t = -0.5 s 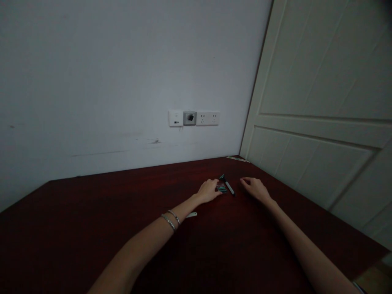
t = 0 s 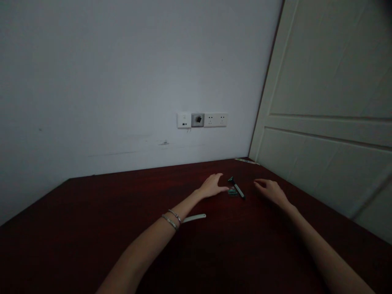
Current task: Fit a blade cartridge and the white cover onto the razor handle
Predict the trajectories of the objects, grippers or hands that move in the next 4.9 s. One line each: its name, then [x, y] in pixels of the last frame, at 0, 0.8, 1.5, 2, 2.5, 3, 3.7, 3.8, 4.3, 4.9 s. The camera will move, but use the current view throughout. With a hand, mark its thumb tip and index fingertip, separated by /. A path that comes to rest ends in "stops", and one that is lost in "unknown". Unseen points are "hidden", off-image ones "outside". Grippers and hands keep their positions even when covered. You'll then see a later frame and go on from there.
long white toothbrush: [187, 219] [174, 229] [209, 188] [248, 192] stops
left hand: [228, 190]/[222, 175] [148, 185]/[145, 180] [146, 184]/[145, 182] [145, 184]/[144, 182] [145, 183]/[145, 180] [146, 182]/[146, 182] [147, 184]/[147, 185] [147, 185]/[147, 185] [146, 188]/[148, 185] [146, 189]/[147, 185]
right hand: [254, 184]/[253, 181] [190, 222]/[185, 217] [218, 191]/[215, 192] [250, 193]/[250, 194] [248, 193]/[248, 193] unknown

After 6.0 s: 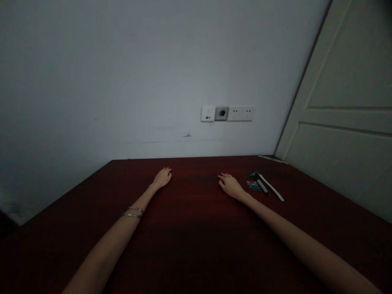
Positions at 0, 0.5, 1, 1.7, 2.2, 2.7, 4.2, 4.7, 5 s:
grey and black razor handle: [262, 185] [262, 185] [260, 183] [261, 181] [249, 170] [213, 171] [189, 195] stops
dark razor blade cartridge: [253, 175] [253, 175] [253, 174] [254, 173] [243, 157] [208, 155] [189, 182] stops
left hand: [170, 173]/[171, 170] [170, 173]/[171, 169] [177, 166]/[180, 163] [181, 170]/[183, 164] [192, 168]/[194, 167] [213, 167]/[210, 173] [191, 190]/[186, 193] [193, 179]/[186, 183] [193, 172]/[187, 179]
right hand: [220, 181]/[218, 176] [261, 175]/[260, 175] [262, 184]/[265, 185] [262, 184]/[265, 187] [250, 169]/[249, 175] [215, 172]/[214, 174] [237, 167]/[234, 177] [266, 173]/[266, 175] [265, 182]/[269, 183]

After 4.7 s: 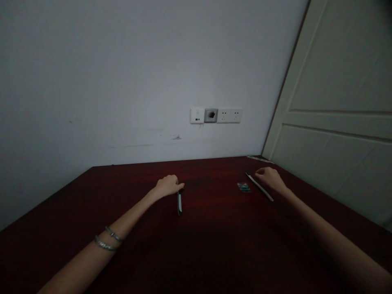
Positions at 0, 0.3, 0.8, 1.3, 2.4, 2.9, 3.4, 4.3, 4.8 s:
long white toothbrush: [260, 187] [260, 187] [260, 187] [259, 186] [201, 205] stops
clear case with green blade cartridges: [244, 188] [244, 188] [244, 188] [244, 188] [244, 188] [244, 188] [244, 188] [244, 187] [236, 185]
left hand: [184, 185]/[176, 190] [184, 177]/[177, 185] [183, 174]/[178, 183] [184, 176]/[178, 184] [180, 178]/[178, 186] [180, 178]/[177, 186] [191, 178]/[189, 182] [248, 195]/[238, 183] [238, 192]/[230, 183]
right hand: [255, 175]/[255, 176] [255, 183]/[258, 184] [258, 185]/[260, 185] [256, 184]/[259, 185] [201, 201]/[203, 200] [197, 202]/[200, 200] [238, 180]/[235, 176] [262, 187]/[257, 183] [263, 187]/[258, 183]

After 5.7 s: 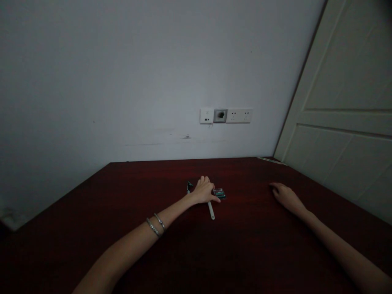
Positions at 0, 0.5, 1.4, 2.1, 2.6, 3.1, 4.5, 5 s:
left hand: [221, 204]/[213, 192] [205, 173]/[202, 173] [172, 171]/[172, 172] [181, 182]/[177, 186] [193, 193]/[185, 194] [191, 188]/[184, 193] [171, 169]/[170, 175] [157, 173]/[156, 171]
right hand: [274, 189]/[269, 185] [227, 196]/[224, 188] [224, 181]/[224, 181] [217, 196]/[212, 184] [205, 197]/[206, 192] [200, 197]/[201, 193] [218, 199]/[208, 184] [236, 178]/[233, 174]

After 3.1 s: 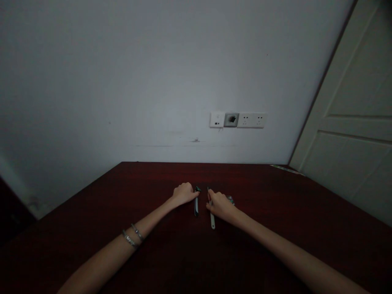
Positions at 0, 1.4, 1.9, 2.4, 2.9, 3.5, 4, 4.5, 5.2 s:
grey and black razor handle: [197, 203] [196, 203] [196, 203] [196, 203] [196, 203] [196, 203] [196, 203] [195, 204] [197, 188]
clear case with green blade cartridges: [230, 200] [222, 200] stops
dark razor blade cartridge: [198, 189] [198, 189] [198, 189] [198, 189] [198, 189] [198, 189] [198, 189] [197, 190] [199, 172]
left hand: [198, 193]/[192, 197] [179, 172]/[178, 178] [165, 174]/[164, 173] [162, 176]/[163, 175] [162, 177]/[164, 175] [161, 176]/[162, 173] [191, 186]/[188, 188] [199, 199]/[193, 200] [200, 182]/[197, 189]
right hand: [208, 203]/[209, 199] [226, 208]/[216, 191] [247, 186]/[243, 181] [248, 187]/[244, 183] unknown

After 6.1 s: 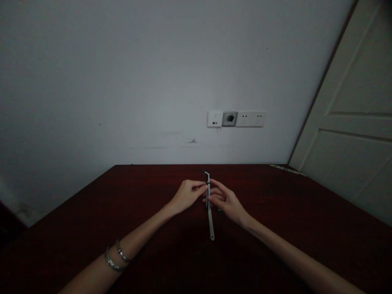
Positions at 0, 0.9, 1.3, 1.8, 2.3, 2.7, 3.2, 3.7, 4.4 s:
grey and black razor handle: [208, 193] [209, 204] [211, 209] [212, 211] [214, 203] [216, 201] [219, 187] [212, 185] [208, 184]
dark razor blade cartridge: [206, 172] [203, 185] [207, 189] [203, 194] [190, 194] [192, 201] [192, 201] hidden hidden
left hand: [207, 187]/[210, 192] [198, 171]/[210, 176] [200, 175]/[215, 180] [202, 177]/[216, 181] [193, 179]/[202, 186] [192, 181]/[197, 187] [196, 181]/[200, 181] [210, 207]/[214, 197] [213, 189]/[214, 190]
right hand: [209, 198]/[207, 180] [204, 200]/[202, 200] [210, 193]/[206, 208] [209, 195]/[207, 209] [212, 188]/[206, 199] [214, 188]/[208, 197] [217, 180]/[211, 180] [208, 185]/[208, 181] [210, 183]/[209, 171]

